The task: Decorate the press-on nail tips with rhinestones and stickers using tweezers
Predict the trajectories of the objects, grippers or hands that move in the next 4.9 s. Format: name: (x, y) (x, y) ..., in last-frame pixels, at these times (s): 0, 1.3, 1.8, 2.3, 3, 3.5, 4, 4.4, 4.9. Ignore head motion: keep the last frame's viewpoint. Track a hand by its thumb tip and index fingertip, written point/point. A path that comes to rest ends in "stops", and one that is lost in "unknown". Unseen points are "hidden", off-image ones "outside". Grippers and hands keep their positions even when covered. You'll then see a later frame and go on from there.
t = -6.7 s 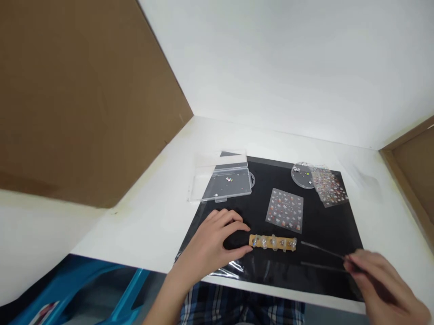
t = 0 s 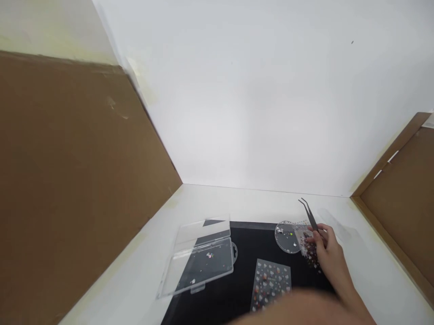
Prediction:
curved metal tweezers: (312, 220) (293, 236) (284, 265) (280, 257) (280, 255) (279, 259) (280, 261) (286, 260) (289, 260)
round clear rhinestone dish: (289, 237) (262, 245) (249, 257) (252, 265) (252, 267) (254, 268) (252, 266) (247, 261) (244, 261)
right hand: (313, 227)/(313, 227) (296, 253)/(291, 245) (289, 274)/(281, 264) (290, 265)/(283, 254) (293, 262)/(282, 253) (293, 262)/(282, 253) (297, 265)/(281, 253) (300, 263)/(287, 255) (304, 261)/(290, 253)

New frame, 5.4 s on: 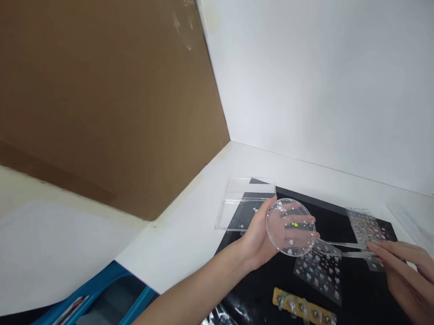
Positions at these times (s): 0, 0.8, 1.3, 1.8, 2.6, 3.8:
curved metal tweezers: (361, 250) (365, 251) (368, 253) (366, 249) (363, 242) (339, 236)
round clear rhinestone dish: (291, 227) (291, 229) (290, 228) (291, 229) (292, 232) (237, 186)
left hand: (285, 196)/(301, 208) (285, 197)/(302, 209) (280, 193)/(301, 208) (281, 194)/(302, 208) (281, 194)/(306, 208) (225, 165)/(249, 166)
right hand: (385, 263)/(375, 246) (391, 273)/(379, 249) (397, 273)/(386, 254) unknown

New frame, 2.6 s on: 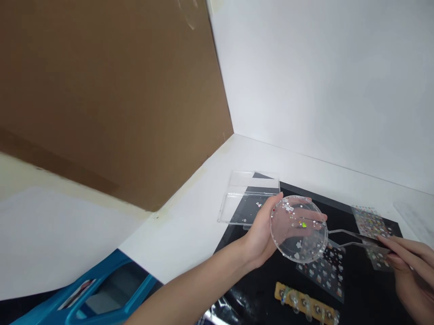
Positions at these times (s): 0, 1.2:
curved metal tweezers: (370, 242) (345, 235)
round clear rhinestone dish: (299, 229) (242, 180)
left hand: (289, 189)/(314, 205) (230, 158)/(255, 160)
right hand: (389, 257)/(376, 245) (364, 247)/(351, 235)

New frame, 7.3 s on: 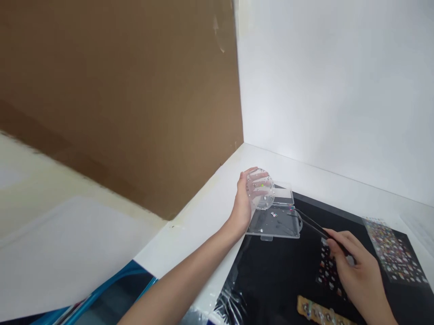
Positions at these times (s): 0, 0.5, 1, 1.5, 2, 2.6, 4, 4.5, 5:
curved metal tweezers: (319, 228) (316, 233) (314, 235) (315, 239) (322, 233) (329, 235) hidden (330, 251) (326, 245)
round clear rhinestone dish: (260, 190) (262, 190) (266, 193) (268, 195) (269, 196) (270, 197) (283, 218) (292, 236) (296, 244)
left hand: (247, 164)/(259, 170) (247, 166)/(261, 171) (253, 170)/(265, 173) (255, 173)/(268, 175) (257, 174)/(271, 176) (259, 175)/(272, 177) (276, 187)/(291, 195) (289, 197)/(305, 210) (296, 205)/(314, 223)
right hand: (328, 239)/(321, 233) (333, 245)/(321, 228) (332, 247)/(322, 228) (338, 251)/(322, 234) (341, 247)/(329, 229) (349, 247)/(335, 231) unknown

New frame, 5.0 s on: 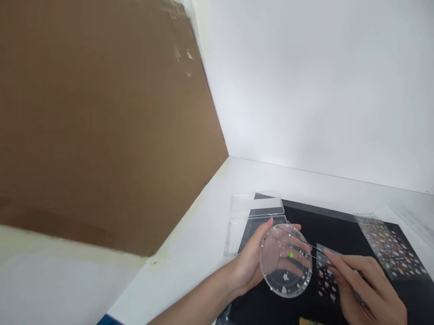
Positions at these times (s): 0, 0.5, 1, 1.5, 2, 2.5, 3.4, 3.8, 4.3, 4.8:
curved metal tweezers: (319, 255) (312, 258) (312, 255) (319, 252) (319, 241) (313, 241) stops
round clear rhinestone dish: (286, 260) (289, 265) (285, 251) (273, 225) (274, 228) (274, 225) (274, 222) (271, 223) (272, 225) (274, 219)
left hand: (280, 217)/(304, 231) (281, 219)/(307, 235) (276, 213)/(299, 224) (253, 224)/(263, 193) (283, 267)/(266, 200) (281, 258)/(277, 211) (279, 249)/(280, 204) (279, 252)/(276, 201) (279, 246)/(275, 207) (279, 251)/(271, 200)
right hand: (339, 267)/(329, 252) (336, 267)/(322, 253) (336, 266)/(320, 256) (334, 262)/(322, 253) (331, 250)/(320, 239) (331, 252)/(316, 240) (328, 252)/(313, 236) stops

